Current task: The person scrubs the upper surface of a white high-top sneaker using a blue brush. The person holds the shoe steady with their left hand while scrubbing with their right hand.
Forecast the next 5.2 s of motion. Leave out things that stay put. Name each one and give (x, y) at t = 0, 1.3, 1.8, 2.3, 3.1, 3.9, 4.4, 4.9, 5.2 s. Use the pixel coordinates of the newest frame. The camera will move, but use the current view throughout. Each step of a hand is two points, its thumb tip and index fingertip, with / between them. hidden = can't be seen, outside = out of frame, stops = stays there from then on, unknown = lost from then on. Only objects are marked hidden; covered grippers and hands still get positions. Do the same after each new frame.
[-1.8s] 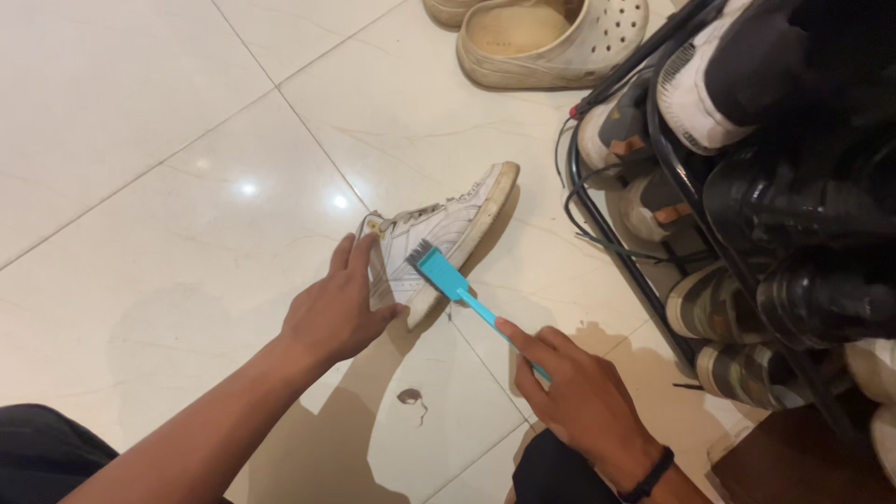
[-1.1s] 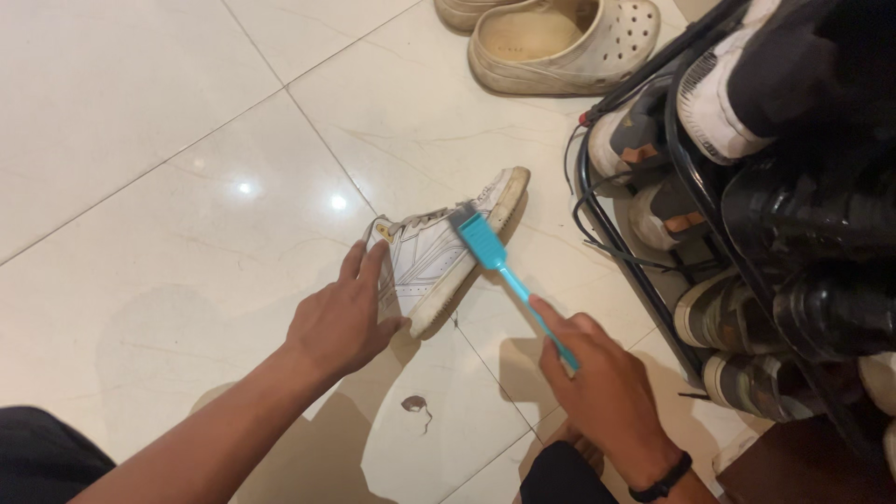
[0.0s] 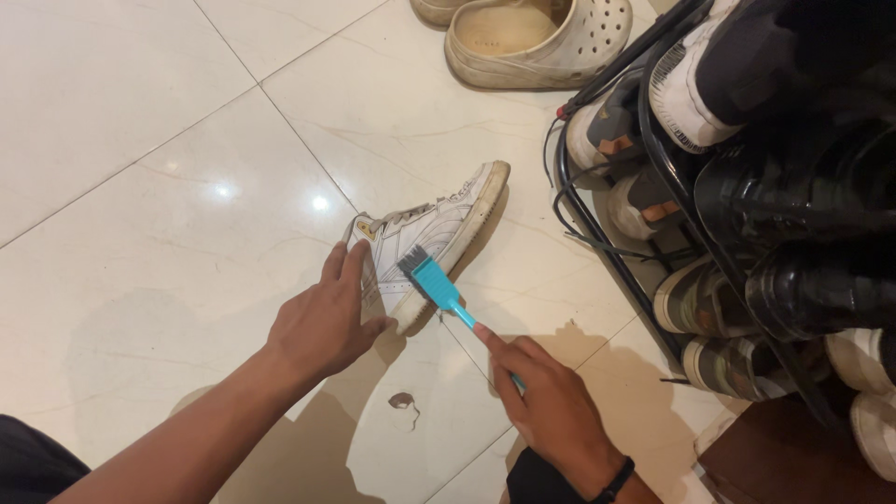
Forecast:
blue scrub brush: (462, 314) (457, 314) (472, 305) (483, 284) (461, 303) (484, 300) (496, 297) (465, 325) (489, 303)
white high-top sneaker: (426, 245) (419, 245) (423, 245) (419, 244) (418, 239) (415, 243) (419, 247) (402, 251) (418, 243)
left hand: (385, 325)/(356, 236) (383, 325)/(351, 241) (383, 324)/(354, 240) (378, 322)/(352, 239) (377, 314)/(353, 231) (376, 320)/(349, 236) (379, 308)/(345, 237) (389, 302)/(344, 217) (379, 306)/(344, 220)
right hand: (498, 369)/(480, 328) (495, 369)/(477, 324) (511, 354)/(494, 312) (517, 337)/(502, 316) (498, 356)/(477, 311) (508, 346)/(504, 340) (523, 353)/(504, 303) (495, 378)/(478, 329) (511, 364)/(500, 309)

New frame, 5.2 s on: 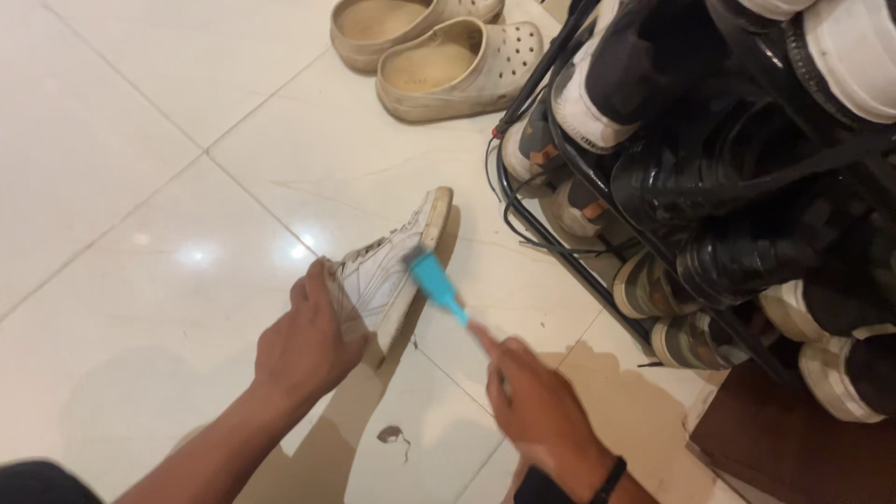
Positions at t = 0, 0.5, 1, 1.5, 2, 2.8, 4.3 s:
blue scrub brush: (462, 318) (449, 342) (431, 348) (411, 355) (432, 344) (398, 383) (372, 387)
left hand: (362, 339)/(316, 265) (358, 350)/(304, 293) (359, 345)/(298, 273) (358, 344)/(296, 280) (349, 338)/(294, 277) (346, 346)/(298, 300) (333, 348)/(298, 310)
right hand: (492, 372)/(474, 322) (472, 389)/(471, 347) (437, 424)/(433, 371) (396, 396)/(390, 359) (420, 369)/(406, 346) (403, 420)/(375, 398) (376, 412)/(364, 390)

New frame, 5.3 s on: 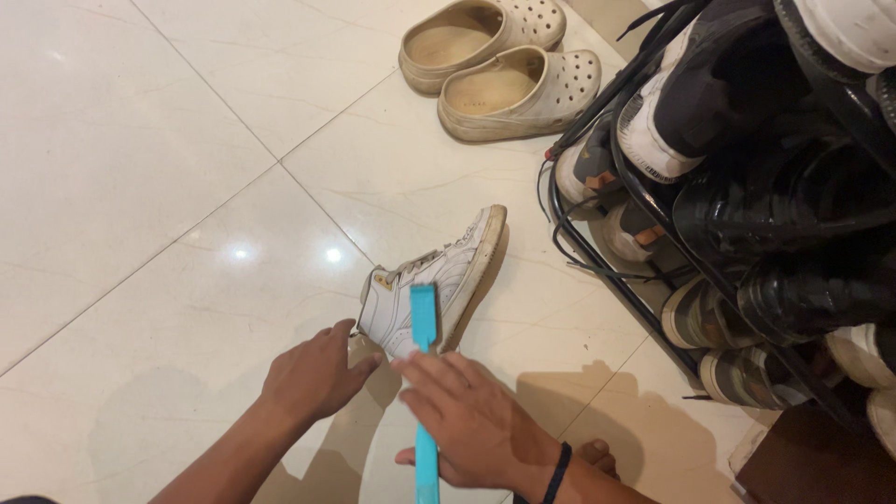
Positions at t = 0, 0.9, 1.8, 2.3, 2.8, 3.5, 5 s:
blue scrub brush: (426, 388) (436, 377) (459, 341) (466, 339) (448, 355) (450, 364) (464, 358)
left hand: (376, 361)/(346, 324) (380, 356)/(350, 324) (381, 372)/(342, 309) (387, 372)/(353, 296) (391, 371)/(357, 292) (392, 369)/(363, 293) (423, 392)/(359, 299)
right hand: (402, 451)/(409, 395) (428, 421)/(403, 407) (462, 385)/(442, 365) (473, 385)/(459, 369) (450, 405)/(434, 384) (450, 406)/(435, 394) (467, 406)/(458, 391)

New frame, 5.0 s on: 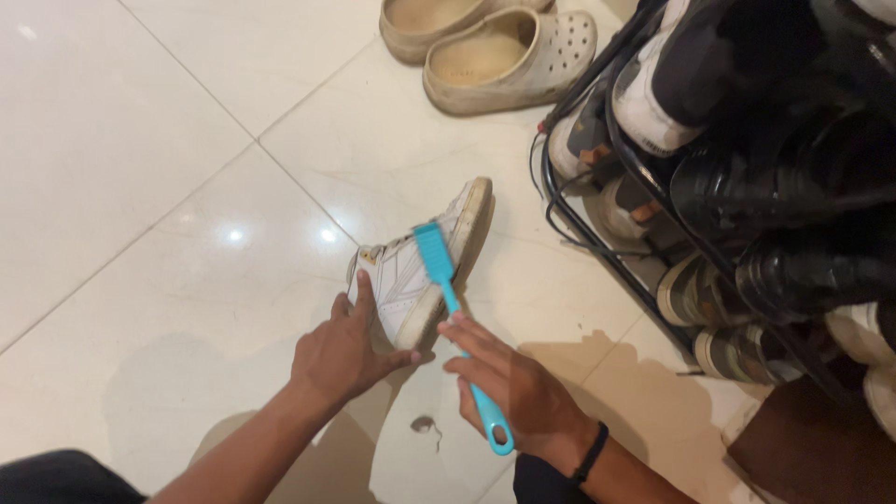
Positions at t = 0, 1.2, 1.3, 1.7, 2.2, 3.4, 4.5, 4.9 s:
blue scrub brush: (462, 332) (464, 313) (462, 314) (459, 321) (448, 352) (452, 342) (450, 350) (473, 327)
left hand: (420, 367)/(354, 273) (405, 363)/(343, 271) (404, 363)/(343, 274) (403, 361)/(344, 275) (402, 360)/(347, 276) (405, 355)/(345, 275) (409, 360)/(347, 275) (408, 362)/(348, 276)
right hand: (464, 380)/(455, 365) (473, 377)/(453, 351) (473, 381)/(452, 351) (480, 390)/(452, 361) (473, 405)/(445, 391) (486, 406)/(453, 384) (480, 409)/(448, 387) (503, 397)/(474, 368)

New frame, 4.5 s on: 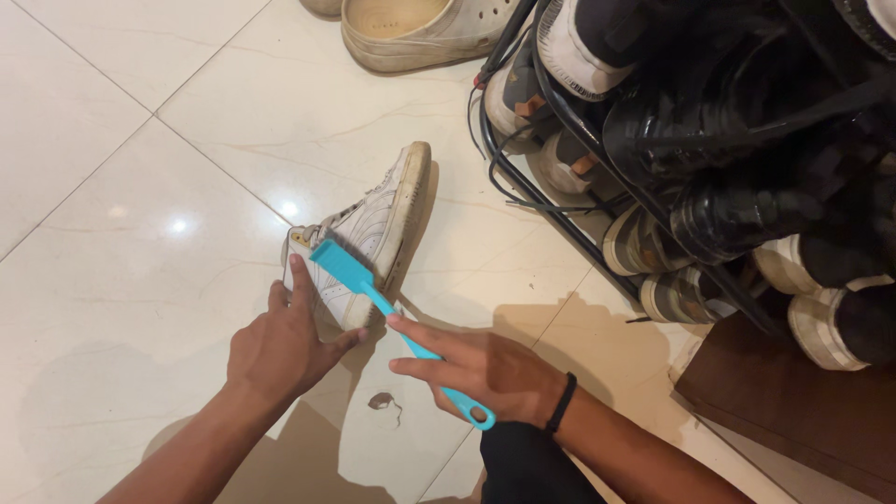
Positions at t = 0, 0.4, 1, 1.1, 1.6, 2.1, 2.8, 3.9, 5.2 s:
blue scrub brush: (399, 323) (423, 298) (423, 303) (432, 290) (436, 296) (453, 293) (477, 269) (426, 277) (425, 265)
white high-top sneaker: (358, 242) (363, 245) (357, 245) (356, 242) (392, 236) (408, 229) (401, 218) (375, 233) (376, 238)
left hand: (362, 338)/(287, 255) (362, 340)/(289, 255) (367, 338)/(284, 256) (367, 337)/(283, 256) (384, 333)/(322, 232) (388, 327)/(333, 221) (388, 314)/(325, 188) (358, 326)/(277, 222) (360, 327)/(285, 238)
right hand: (433, 380)/(398, 362) (459, 366)/(426, 339) (453, 365)/(419, 340) (463, 353)/(428, 325) (438, 359)/(425, 331) (449, 358)/(438, 317) (495, 345)/(492, 302) (459, 332)/(444, 284) (453, 322)/(433, 271)

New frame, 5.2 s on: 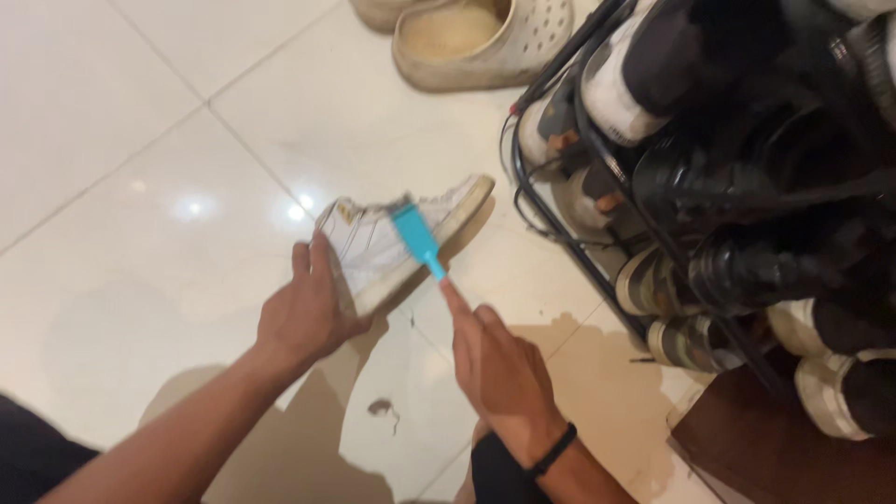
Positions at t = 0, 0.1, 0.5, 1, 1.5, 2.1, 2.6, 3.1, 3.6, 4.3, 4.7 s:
blue scrub brush: (442, 276) (427, 291) (433, 285) (441, 282) (458, 270) (461, 274) (436, 287) (435, 291) (448, 288) (460, 280) (439, 266)
left hand: (369, 327)/(311, 232) (371, 327)/(312, 232) (368, 324)/(312, 226) (371, 324)/(311, 228) (368, 320)/(310, 223) (358, 322)/(309, 221) (380, 308)/(310, 224) (374, 319)/(312, 224) (375, 321)/(312, 226) (365, 321)/(314, 238) (328, 258)/(312, 245)
right hand: (461, 333)/(449, 282) (451, 344)/(435, 296) (452, 340)/(440, 288) (460, 338)/(450, 287) (478, 322)/(467, 278) (475, 326)/(468, 285) (454, 340)/(444, 294) (454, 349)/(444, 304) (471, 346)/(461, 304) (486, 339)/(473, 291) (483, 317)/(449, 267)

